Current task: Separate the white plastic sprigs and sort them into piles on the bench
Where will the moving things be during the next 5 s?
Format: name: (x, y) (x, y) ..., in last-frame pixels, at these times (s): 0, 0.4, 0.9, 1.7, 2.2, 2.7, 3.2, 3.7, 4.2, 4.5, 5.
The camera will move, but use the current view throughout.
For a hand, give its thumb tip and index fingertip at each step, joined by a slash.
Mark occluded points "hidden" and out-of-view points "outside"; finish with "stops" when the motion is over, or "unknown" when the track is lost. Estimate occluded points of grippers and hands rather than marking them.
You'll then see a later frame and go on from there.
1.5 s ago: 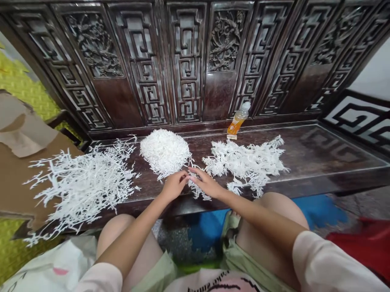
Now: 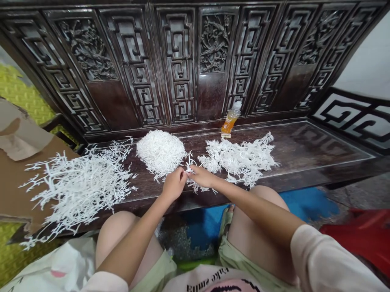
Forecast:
white plastic branching sprig: (193, 175) (191, 176) (191, 171) (200, 164) (194, 171) (193, 178) (190, 175) (189, 173) (206, 162) (195, 168) (191, 171)
left hand: (186, 173)/(185, 178) (183, 169)/(183, 174) (190, 174)/(186, 180) (167, 159)/(171, 163) (186, 168)/(189, 170) (187, 175)/(187, 179) (186, 174)/(186, 179) (184, 174)/(183, 180) (187, 180)/(186, 188) (170, 169)/(171, 169) (186, 169)/(188, 172)
right hand: (188, 173)/(192, 175) (185, 170)/(189, 174) (190, 165)/(192, 171) (200, 152)/(206, 158) (189, 166)/(195, 170) (188, 175)/(191, 178) (192, 174)/(192, 178) (193, 172)/(189, 175) (204, 157)/(201, 160) (191, 160)/(194, 164) (187, 169)/(189, 170)

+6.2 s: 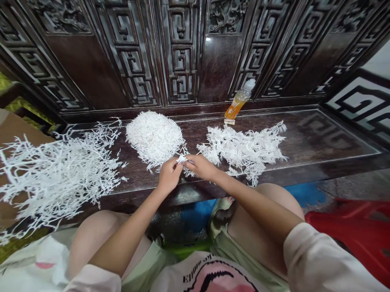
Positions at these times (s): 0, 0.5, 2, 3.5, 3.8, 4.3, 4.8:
white plastic branching sprig: (185, 162) (205, 152) (191, 166) stops
left hand: (180, 163)/(182, 168) (168, 167)/(167, 174) (185, 169)/(183, 172) (175, 161)/(177, 163) (187, 171)/(187, 176) (183, 170)/(185, 174) (186, 168)/(187, 171)
right hand: (186, 163)/(188, 167) (204, 143)/(204, 149) (187, 167)/(190, 174) (189, 163)/(190, 171) (187, 165)/(189, 172) (185, 167)/(187, 173) (187, 165)/(189, 171)

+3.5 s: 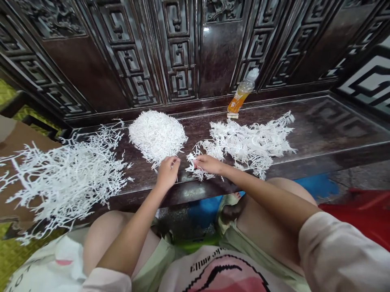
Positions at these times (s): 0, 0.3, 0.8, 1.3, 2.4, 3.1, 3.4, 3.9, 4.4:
white plastic branching sprig: (196, 165) (194, 166) (193, 165) (193, 163) (192, 162) (191, 162) (202, 159) (195, 164) (192, 165)
left hand: (179, 160)/(181, 162) (192, 169)/(192, 174) (187, 168)/(190, 172) (190, 167)/(191, 169) (182, 167)/(184, 171) (183, 170)/(184, 173) (168, 166)/(169, 171) (178, 162)/(180, 164) (193, 171)/(192, 173)
right hand: (193, 161)/(195, 169) (191, 163)/(193, 171) (189, 165)/(192, 172) (191, 163)/(193, 170) (192, 161)/(196, 168) (193, 159)/(195, 165) (201, 148)/(203, 156) (191, 162)/(194, 169) (189, 165)/(193, 171)

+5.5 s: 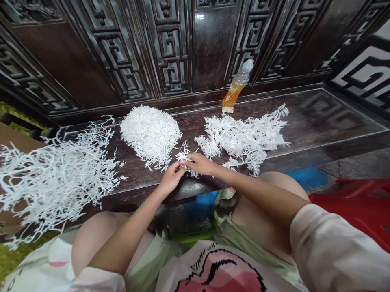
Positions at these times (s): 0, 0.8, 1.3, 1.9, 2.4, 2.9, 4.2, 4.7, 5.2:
white plastic branching sprig: (186, 160) (186, 160) (185, 160) (206, 148) (188, 163) (188, 163) (188, 160) (188, 164) (190, 165)
left hand: (185, 168)/(187, 168) (186, 166)/(186, 167) (181, 165)/(182, 170) (174, 165)/(174, 172) (168, 157)/(170, 157) (188, 167)/(186, 173) (179, 165)/(179, 172) (178, 166)/(181, 171) (179, 161)/(178, 169)
right hand: (181, 162)/(189, 167) (182, 158)/(188, 165) (183, 161)/(188, 166) (203, 133)/(209, 143) (183, 160)/(190, 168) (185, 159)/(189, 165) (186, 155)/(193, 162) (184, 157)/(190, 165) (183, 154)/(188, 162)

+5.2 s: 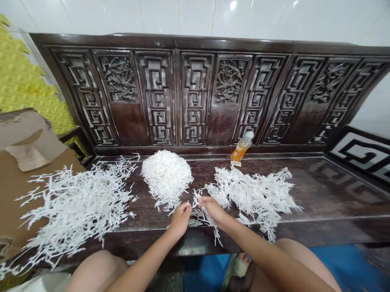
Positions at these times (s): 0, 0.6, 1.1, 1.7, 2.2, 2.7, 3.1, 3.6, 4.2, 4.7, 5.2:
white plastic branching sprig: (201, 211) (205, 205) (203, 208) (201, 210) (199, 208) (201, 207) (201, 207) (202, 206) (201, 206) (206, 204) (201, 208)
left hand: (192, 205)/(189, 213) (175, 197)/(177, 197) (195, 207)/(197, 211) (192, 204)/(194, 210) (188, 200)/(191, 207) (194, 207)/(193, 206) (194, 206)/(194, 206) (193, 205)/(193, 206) (191, 204)/(191, 206) (180, 202)/(182, 208) (189, 203)/(190, 205)
right hand: (196, 198)/(200, 208) (204, 190)/(207, 198) (198, 196)/(202, 203) (199, 193)/(201, 200) (193, 208)/(194, 208) (196, 204)/(196, 205) (198, 201)/(196, 202) (199, 198)/(197, 200) (198, 199)/(198, 203) (209, 189)/(209, 194) (195, 203)/(197, 208)

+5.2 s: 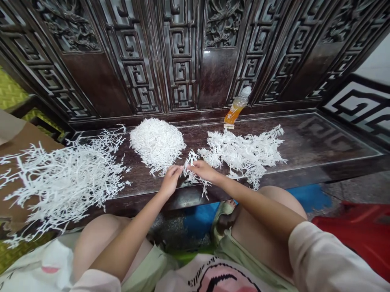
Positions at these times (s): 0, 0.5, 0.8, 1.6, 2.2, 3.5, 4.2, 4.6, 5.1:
white plastic branching sprig: (193, 170) (193, 169) (204, 164) (195, 169) (198, 168) (193, 168) stops
left hand: (182, 167)/(183, 169) (186, 170)/(186, 176) (170, 166)/(171, 171) (186, 169)/(185, 177) (171, 164)/(172, 167) (185, 173)/(183, 181) (171, 165)/(171, 164) (178, 166)/(180, 173) (187, 171)/(186, 178)
right hand: (187, 166)/(189, 171) (187, 166)/(189, 172) (199, 152)/(205, 158) (189, 165)/(192, 171) (191, 162)/(198, 167) (189, 166)/(193, 173) (189, 169)/(193, 176) (188, 172)/(192, 178) (188, 169)/(192, 175)

